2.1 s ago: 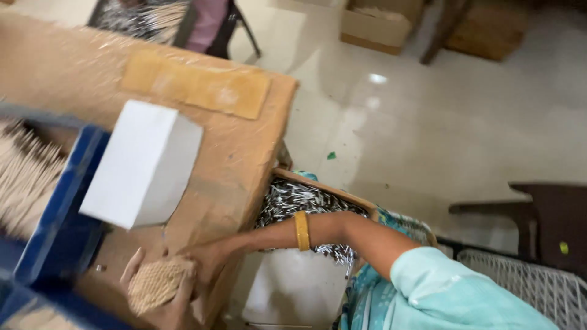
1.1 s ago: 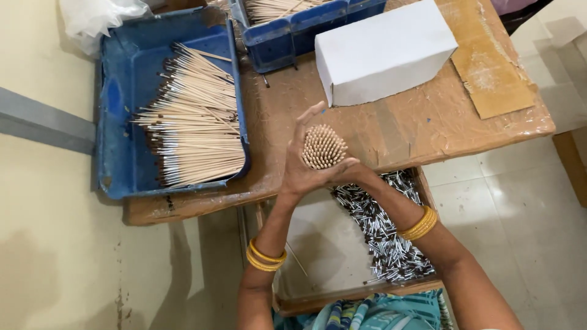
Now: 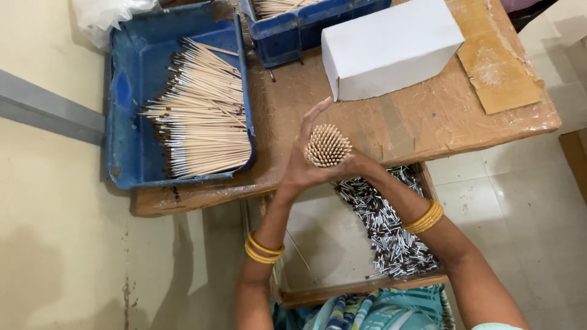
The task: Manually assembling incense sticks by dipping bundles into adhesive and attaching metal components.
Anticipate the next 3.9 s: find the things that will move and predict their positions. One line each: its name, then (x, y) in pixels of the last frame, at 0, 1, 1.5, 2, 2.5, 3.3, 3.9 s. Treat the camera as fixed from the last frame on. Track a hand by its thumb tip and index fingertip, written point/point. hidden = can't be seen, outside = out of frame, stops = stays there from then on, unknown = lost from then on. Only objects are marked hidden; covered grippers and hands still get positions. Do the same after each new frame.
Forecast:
bundle of wooden sticks: (327, 147) (349, 217) (391, 120) (384, 129) (386, 124) (444, 97) (429, 88)
left hand: (353, 172)/(325, 105) (364, 230)/(377, 187) (364, 145)/(338, 116) (397, 152)/(394, 122) (396, 142)/(379, 110) (357, 84)/(316, 34) (342, 94)/(326, 34)
right hand: (316, 174)/(305, 149) (346, 237)/(344, 226) (355, 141)/(363, 130) (359, 146)/(367, 136) (359, 129)/(368, 119) (425, 83)/(437, 74) (407, 77)/(419, 74)

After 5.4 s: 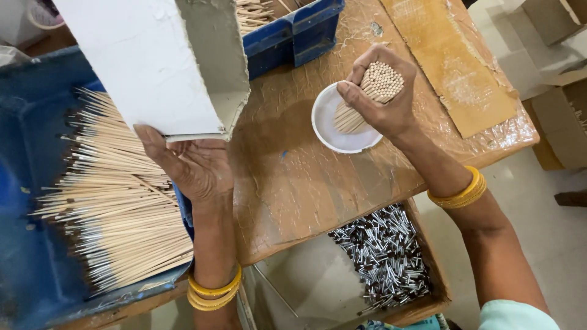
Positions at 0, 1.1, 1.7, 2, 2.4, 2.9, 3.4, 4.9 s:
bundle of wooden sticks: (371, 93) (361, 104) (440, 88) (528, 75) (516, 81) (513, 76) hidden (560, 127)
white cardboard box cover: (160, 64) (175, 63) (328, 76) (342, 92) (346, 112) (319, 102) stops
left hand: (148, 136)/(154, 119) (157, 142)/(165, 111) (249, 133)/(239, 93) (288, 147)/(271, 99) (319, 180)/(313, 118) (482, 212)/(500, 161) (460, 194)/(485, 144) (452, 194)/(467, 162)
right hand: (341, 84)/(353, 78) (330, 100)/(340, 94) (462, 44)/(470, 46) (571, 31)/(568, 40) (509, 48)/(525, 52) (499, 52)/(515, 53) unknown

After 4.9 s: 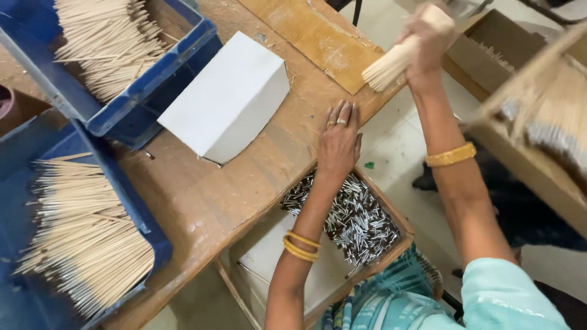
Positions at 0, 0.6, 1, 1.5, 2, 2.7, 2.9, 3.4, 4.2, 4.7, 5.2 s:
bundle of wooden sticks: (405, 51) (314, 239) (303, 277) (322, 300) (253, 263) (259, 263) (259, 262) (263, 262) (265, 268) (269, 278) (282, 272)
single wooden stick: hidden hidden hidden hidden hidden hidden (274, 244) (283, 250) (286, 249) (295, 277) hidden
left hand: (355, 135)/(351, 104) (304, 254)/(331, 230) (317, 274)/(328, 259) (342, 312)/(340, 296) (272, 265)/(266, 258) (278, 262)/(269, 252) (278, 260)/(268, 250) (282, 259)/(278, 252) (283, 270)/(278, 259) (289, 276)/(276, 267) (291, 276)/(280, 266)
right hand: (398, 25)/(411, 20) (326, 270)/(318, 268) (326, 304)/(307, 300) (304, 239)/(297, 229) (272, 205)/(272, 204) (291, 216)/(290, 212) (292, 217)/(288, 218) (290, 206)/(288, 210) (287, 221)/(288, 224) (280, 240)/(282, 241) (283, 242)/(289, 242)

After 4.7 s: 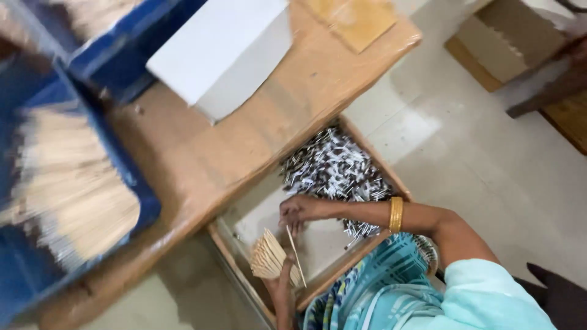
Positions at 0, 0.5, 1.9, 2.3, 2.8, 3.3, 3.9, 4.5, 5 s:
bundle of wooden sticks: (270, 258) (282, 254) (260, 251) (262, 248) (269, 257) (252, 254) (262, 248) (262, 261) (259, 249)
single wooden stick: (296, 257) hidden (300, 244) stops
single wooden stick: hidden hidden hidden hidden hidden (266, 238) (279, 247) (272, 243) hidden
left hand: (290, 256)/(277, 247) (292, 258)/(281, 248) (277, 248)/(273, 243) (278, 247)/(276, 239) (284, 258)/(272, 248) (270, 251)/(259, 243) (278, 248)/(273, 240) (280, 263)/(272, 258) (274, 247)/(268, 239)
right hand: (283, 219)/(284, 221) (285, 221)/(291, 222) (280, 198)/(277, 195) (285, 190)/(285, 194) (270, 201)/(272, 202) (266, 193)/(267, 188) (275, 212)/(278, 215) (282, 200)/(274, 196) (277, 187)/(274, 179)

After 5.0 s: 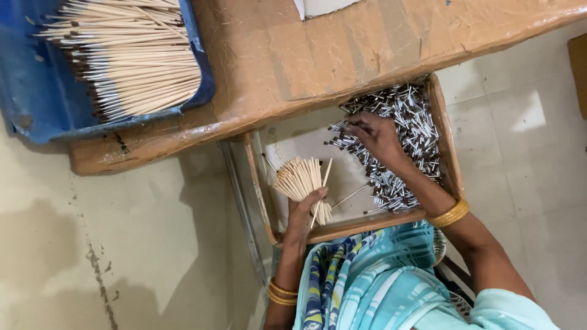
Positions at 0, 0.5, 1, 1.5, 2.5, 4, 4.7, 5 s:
bundle of wooden sticks: (303, 185) (307, 185) (297, 195) (298, 188) (302, 202) (307, 188) (312, 189) (307, 192)
left hand: (319, 190)/(314, 180) (327, 191)/(326, 181) (314, 201)/(300, 190) (316, 191)/(315, 183) (322, 209)/(313, 197) (325, 194)/(325, 185) (332, 198)/(327, 183) (327, 201)/(324, 190)
right hand: (348, 132)/(348, 122) (346, 152)/(347, 155) (336, 132)/(332, 120) (337, 146)/(333, 149) (347, 134)/(344, 126) (354, 144)/(351, 148) (348, 158)/(347, 161) (346, 167)/(347, 167)

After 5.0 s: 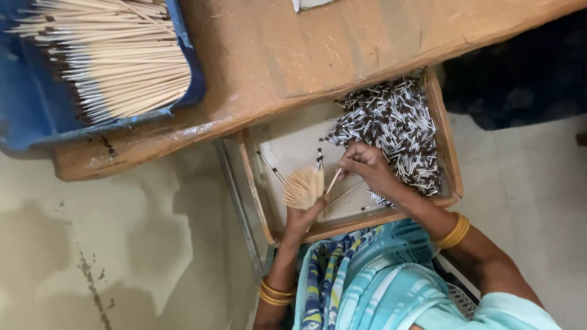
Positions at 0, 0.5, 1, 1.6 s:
bundle of wooden sticks: (304, 190) (290, 201) (294, 189) (325, 198)
single wooden stick: hidden hidden (314, 195) (328, 174)
left hand: (324, 199)/(321, 188) (308, 206)/(301, 199) (314, 191)/(312, 184) (328, 196)/(322, 183)
right hand: (343, 164)/(344, 164) (335, 125)/(330, 114) (336, 144)/(333, 148) (333, 160)/(333, 164)

